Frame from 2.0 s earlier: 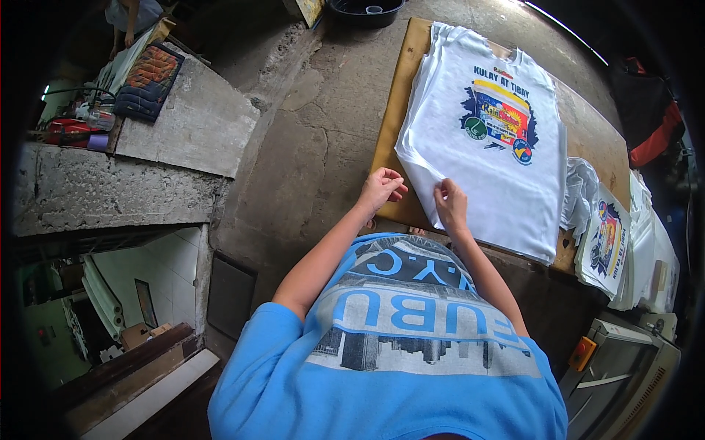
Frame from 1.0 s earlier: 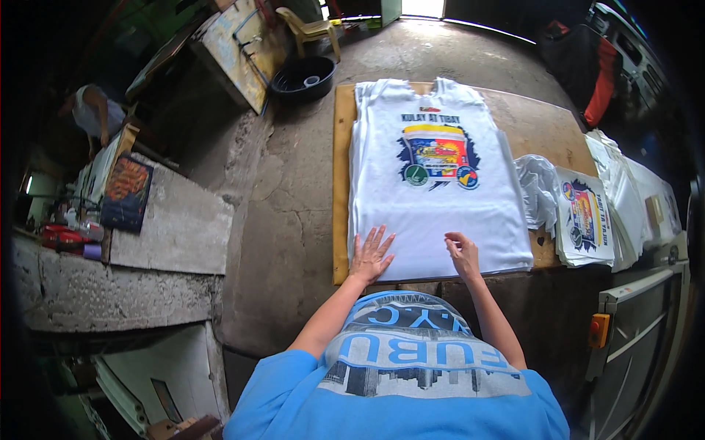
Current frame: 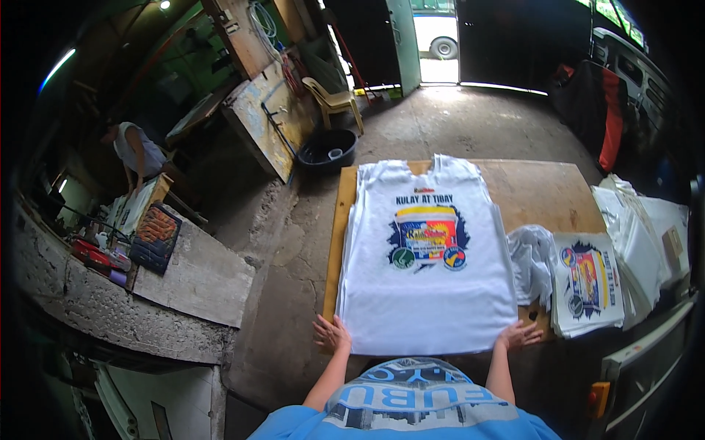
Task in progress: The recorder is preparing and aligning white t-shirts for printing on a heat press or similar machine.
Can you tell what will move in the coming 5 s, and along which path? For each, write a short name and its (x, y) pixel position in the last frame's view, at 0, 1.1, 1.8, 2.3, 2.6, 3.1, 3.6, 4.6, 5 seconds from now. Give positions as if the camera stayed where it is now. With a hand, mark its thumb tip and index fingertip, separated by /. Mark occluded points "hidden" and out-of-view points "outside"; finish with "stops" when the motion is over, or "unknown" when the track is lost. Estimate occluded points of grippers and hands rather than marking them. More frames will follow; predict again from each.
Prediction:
left hand: (335, 317)/(317, 317) (339, 314)/(321, 315) (328, 319)/(325, 327) (326, 325)/(319, 332) (327, 325)/(320, 331) (330, 322)/(326, 329) (334, 320)/(328, 325) (331, 327)/(327, 331) (327, 323)/(322, 329)
right hand: (523, 322)/(538, 323) (524, 320)/(539, 322) (534, 323)/(529, 340) (535, 331)/(530, 350) (537, 332)/(529, 351) (539, 324)/(529, 340) (505, 268)/(518, 269) (511, 267)/(521, 264) (537, 319)/(533, 337)

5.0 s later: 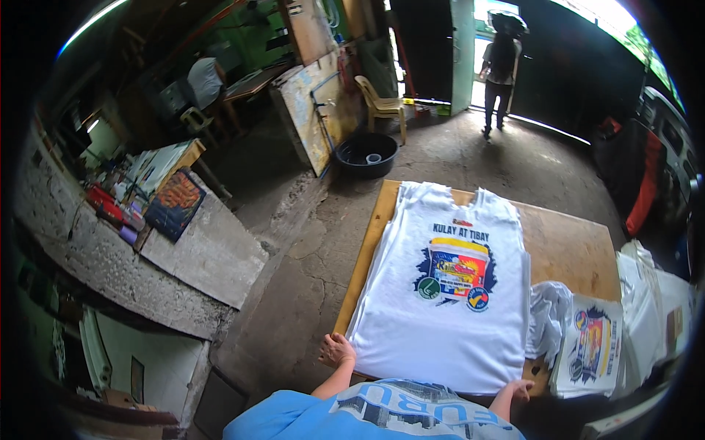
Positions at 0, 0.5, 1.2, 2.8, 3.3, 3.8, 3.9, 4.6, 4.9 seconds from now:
left hand: (336, 334)/(330, 337) (339, 333)/(333, 337) (328, 355)/(336, 360) (188, 167)/(185, 167) (184, 176)/(184, 177) (187, 185)/(187, 185) (187, 186)/(187, 185) (193, 172)/(189, 171) (292, 203)/(297, 208)
right hand: (536, 374)/(527, 390) (537, 381)/(525, 396) (468, 327)/(486, 320) (255, 194)/(253, 196) (254, 185)/(255, 189) (247, 172)/(249, 176) (249, 170)/(250, 174) (271, 195)/(272, 200) (276, 210)/(276, 216)

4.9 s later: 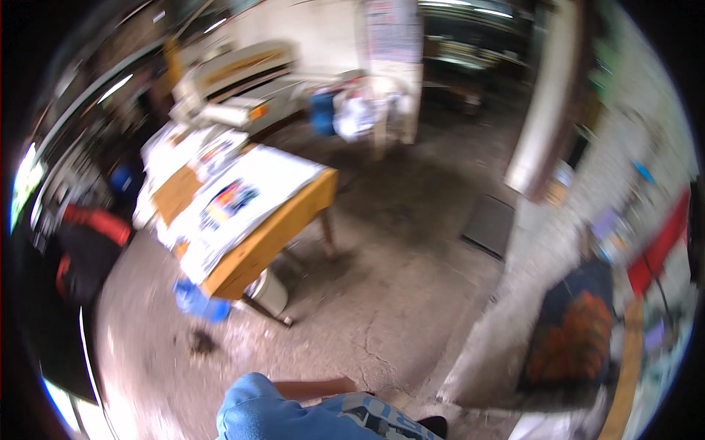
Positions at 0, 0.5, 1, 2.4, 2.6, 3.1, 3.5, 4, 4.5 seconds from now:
left hand: (366, 396)/(365, 393) (325, 335)/(324, 336) (408, 225)/(408, 226) (368, 160)/(366, 163) (336, 130)/(337, 131) (265, 106)/(264, 108) (258, 113)/(257, 115) (272, 105)/(271, 107) (293, 113)/(292, 117)
right hand: (408, 417)/(411, 414) (402, 370)/(404, 368) (430, 301)/(431, 304) (399, 169)/(401, 172) (412, 186)/(412, 187) (377, 143)/(379, 145) (365, 127)/(366, 128) (332, 79)/(332, 80) (320, 88)/(321, 87)

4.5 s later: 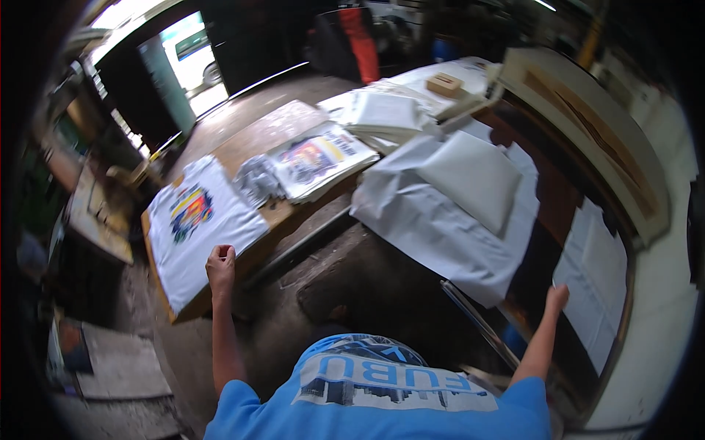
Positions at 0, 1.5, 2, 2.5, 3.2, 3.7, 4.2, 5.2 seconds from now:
white printed shirt: (593, 280) (539, 288) stops
white transfer paper sheet: (471, 178) (427, 207) (407, 230) (420, 235) (380, 191) (329, 130) (350, 45) (375, 112)
white transfer paper sheet: (604, 262) (551, 271) (505, 246) (420, 235) (373, 186) (330, 141) (352, 46) (375, 112)
left hand: (230, 248)/(229, 250) (361, 224)/(359, 214) (360, 273)/(362, 268) (385, 264)/(383, 268) (326, 205)/(327, 212) (271, 176)/(275, 178) (261, 225)/(235, 231) unknown
right hand: (550, 284)/(554, 287) (513, 271)/(519, 272) (458, 245)/(458, 246) (377, 283)/(381, 278) (376, 214)/(371, 211) (329, 116)/(332, 119) (382, 59)/(382, 61) (358, 145)/(359, 146)

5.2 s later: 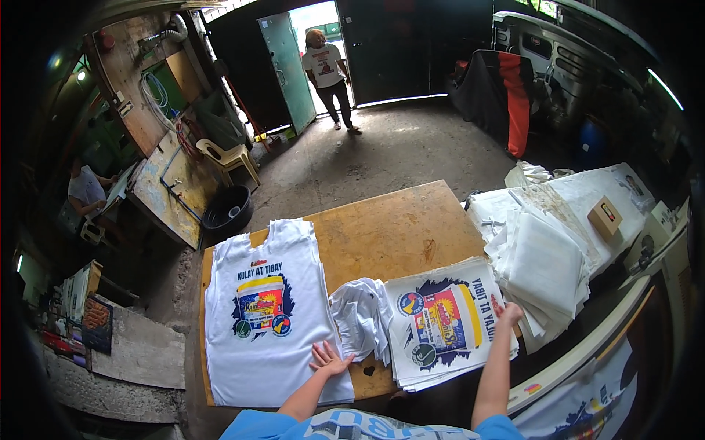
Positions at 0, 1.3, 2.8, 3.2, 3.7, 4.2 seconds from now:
right hand: (507, 303)/(507, 302) outside unknown

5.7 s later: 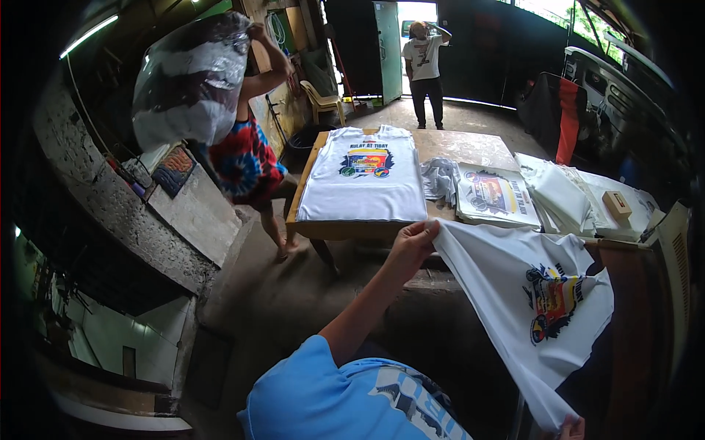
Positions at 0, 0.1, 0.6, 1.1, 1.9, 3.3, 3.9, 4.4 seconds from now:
white printed shirt: (534, 302) (506, 290) (285, 228) (270, 177) (344, 100) (354, 161) hidden hidden
left hand: (433, 224)/(440, 226) (390, 207)/(398, 207) (203, 214)/(207, 215) (189, 179)/(195, 180) (274, 114)/(277, 114) (296, 188)/(302, 194) (314, 147)/(311, 145) (323, 201)/(319, 188)
right hand: (570, 417)/(569, 413) (577, 400)/(576, 395) (509, 270)/(510, 279) (444, 136)/(454, 142) (430, 97)/(432, 102) (422, 186)/(423, 189) (401, 141)/(401, 144) (385, 212)/(398, 203)

